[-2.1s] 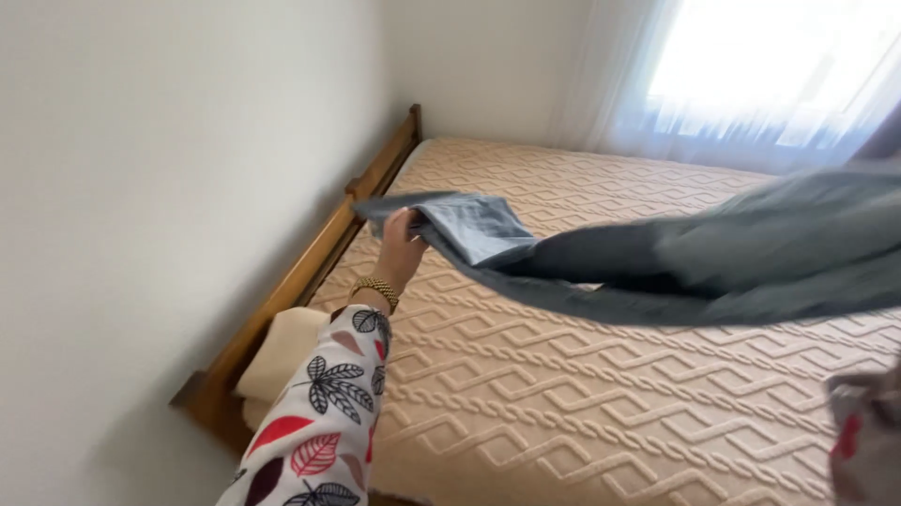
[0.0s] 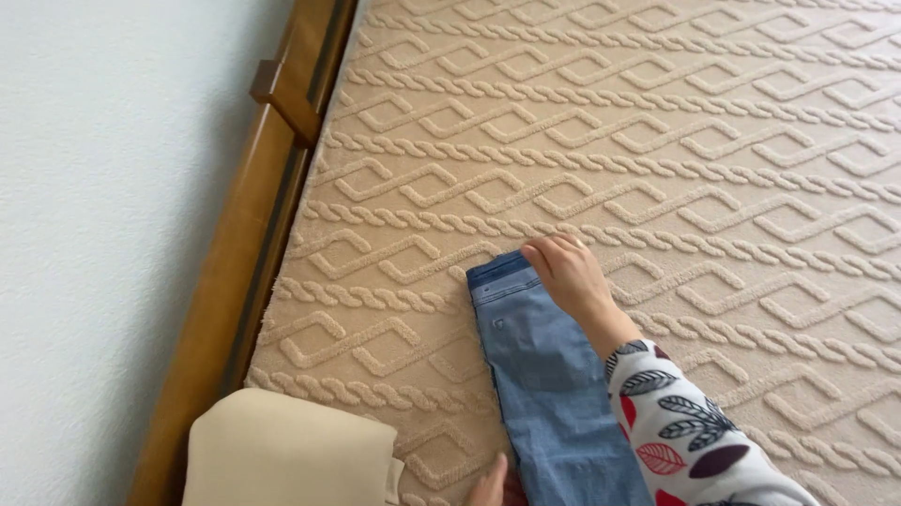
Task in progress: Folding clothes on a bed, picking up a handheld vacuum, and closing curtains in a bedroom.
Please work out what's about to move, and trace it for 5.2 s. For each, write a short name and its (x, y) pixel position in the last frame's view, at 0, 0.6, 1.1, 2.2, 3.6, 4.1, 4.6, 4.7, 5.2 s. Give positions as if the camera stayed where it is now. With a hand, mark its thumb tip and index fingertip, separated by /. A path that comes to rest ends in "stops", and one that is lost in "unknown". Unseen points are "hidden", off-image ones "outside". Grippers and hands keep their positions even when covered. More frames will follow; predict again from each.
blue jeans: (560, 394) (571, 374) (570, 366) outside outside outside outside outside outside
folded cream garment: (293, 457) (293, 457) (293, 457) (293, 457) (293, 457) (293, 457) (293, 457) (293, 457) (319, 456)
left hand: (499, 461)/(501, 441) (510, 341)/(517, 340) (512, 326)/(527, 327) outside (574, 505)/(571, 464) outside/(540, 482) (523, 504)/(509, 485) (497, 499)/(493, 488) (264, 465)/(234, 445)
right hand: (526, 249)/(528, 249) (608, 324)/(606, 345) (604, 322)/(596, 328) outside (585, 492)/(602, 448) (628, 489)/(658, 451) (665, 493)/(680, 487) (658, 501)/(677, 491) (397, 487)/(434, 457)

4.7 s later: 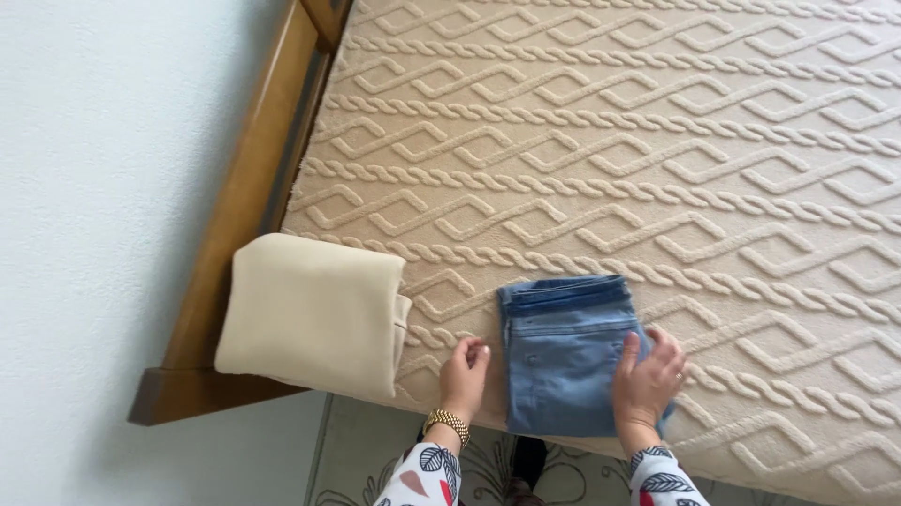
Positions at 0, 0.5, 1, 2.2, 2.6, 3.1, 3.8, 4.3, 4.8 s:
folded cream garment: (315, 313) (338, 313) (350, 317) (558, 337) (570, 355) (571, 356) (568, 358) (427, 326) (310, 315)
left hand: (485, 347)/(483, 341) (283, 297)/(258, 275) (257, 304)/(261, 322) (483, 347)/(484, 354) (518, 365)/(499, 355) (511, 361)/(497, 351) (492, 353)/(497, 343) (343, 321)/(364, 313) (238, 306)/(254, 308)
right hand: (626, 334)/(645, 330) (396, 318)/(430, 311) (369, 308)/(393, 321) (654, 346)/(657, 335) (652, 362)/(656, 350) (671, 345)/(641, 365) (660, 352)/(623, 369) (511, 329)/(485, 336) (368, 317)/(373, 323)

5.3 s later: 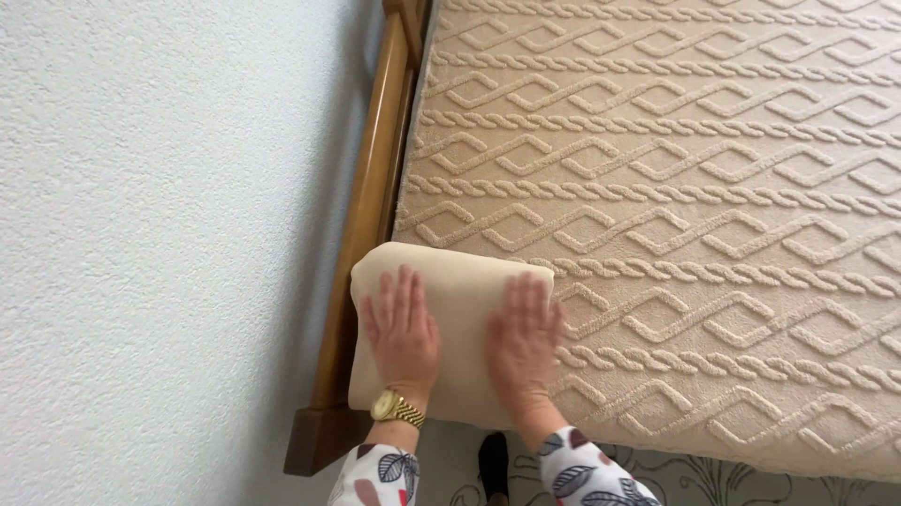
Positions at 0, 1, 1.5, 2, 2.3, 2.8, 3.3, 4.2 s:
left hand: (421, 312)/(418, 275) (446, 299)/(434, 269) (444, 298)/(434, 267) (460, 324)/(421, 281) (457, 340)/(409, 304) (569, 417)/(543, 378) outside outside
right hand: (493, 316)/(512, 279) (450, 303)/(463, 271) (449, 306)/(459, 272) (451, 342)/(477, 294) (487, 371)/(524, 328) (659, 411)/(666, 398) outside outside

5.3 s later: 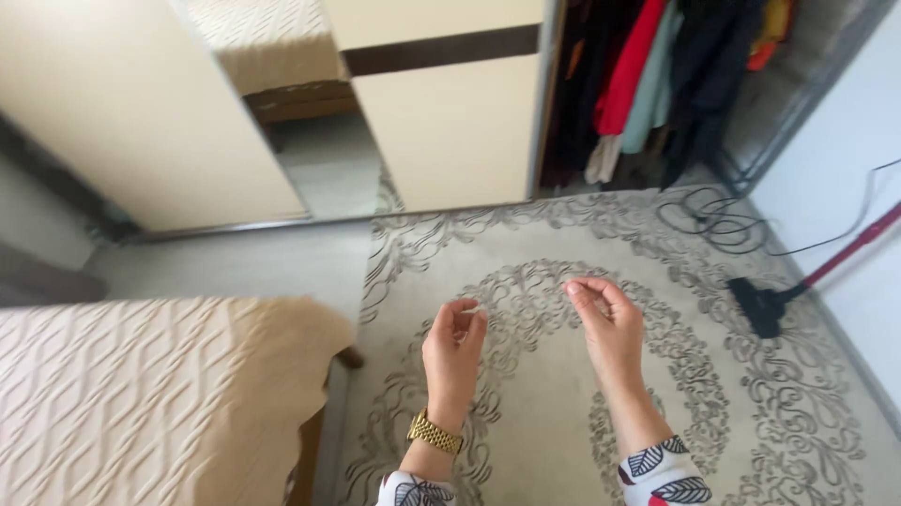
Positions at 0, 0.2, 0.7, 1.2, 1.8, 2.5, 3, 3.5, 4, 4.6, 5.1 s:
red and black stick vacuum: (852, 250) (852, 250) (852, 250) (852, 250) (852, 250) outside outside outside (851, 32) (644, 62) (510, 73)
left hand: (480, 317)/(477, 310) (557, 265)/(553, 262) (707, 187)/(701, 187) (805, 127)/(798, 131) outside outside outside outside (889, 17)/outside (664, 57)/(621, 10) (532, 70)/(476, 41)
right hand: (570, 290)/(567, 287) (650, 244)/(646, 244) (805, 194)/(797, 197) outside outside outside outside outside (858, 46)/(865, 28) (646, 74)/(659, 67) (511, 83)/(525, 79)

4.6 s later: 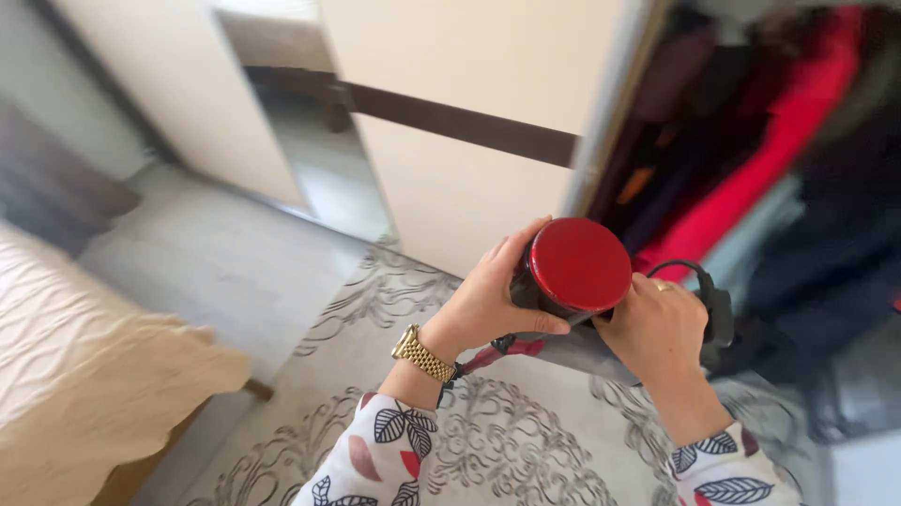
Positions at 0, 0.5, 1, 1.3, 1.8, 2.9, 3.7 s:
red and black stick vacuum: (580, 298) (412, 213) (336, 150) (290, 142) (207, 122) (64, 75) outside
left hand: (570, 336)/(550, 211) (408, 229)/(336, 160) (325, 146)/(261, 96) (275, 133)/(212, 89) (182, 110)/(127, 71) (43, 50)/outside outside
right hand: (609, 299)/(627, 303) (432, 211)/(450, 214) (343, 147)/(363, 143) (295, 136)/(312, 131) (218, 121)/(232, 120) (76, 70)/(72, 58) outside

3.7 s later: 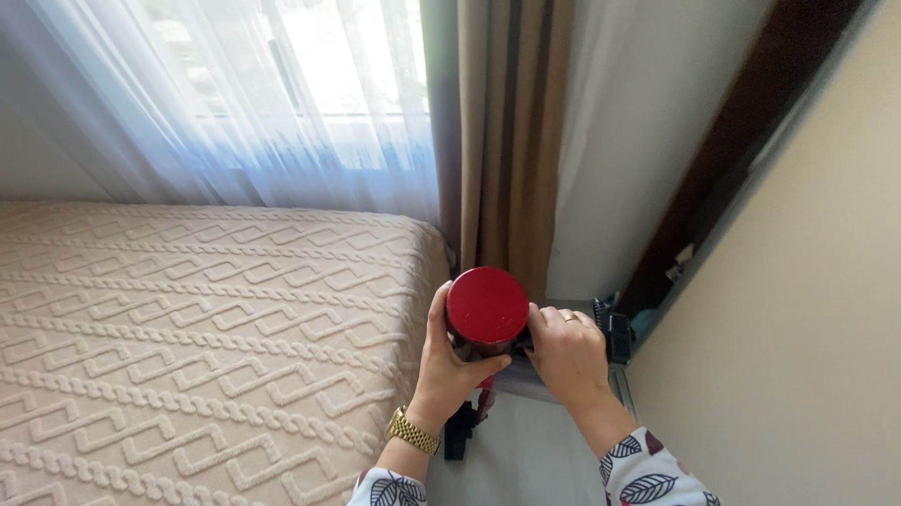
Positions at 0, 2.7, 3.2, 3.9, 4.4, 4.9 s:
red and black stick vacuum: (493, 335) hidden hidden (373, 155) (336, 186) (315, 238)
right hand: (529, 333)/(533, 317) outside outside (444, 150)/(441, 132) (370, 205)/(378, 207) (349, 245)/(357, 247)

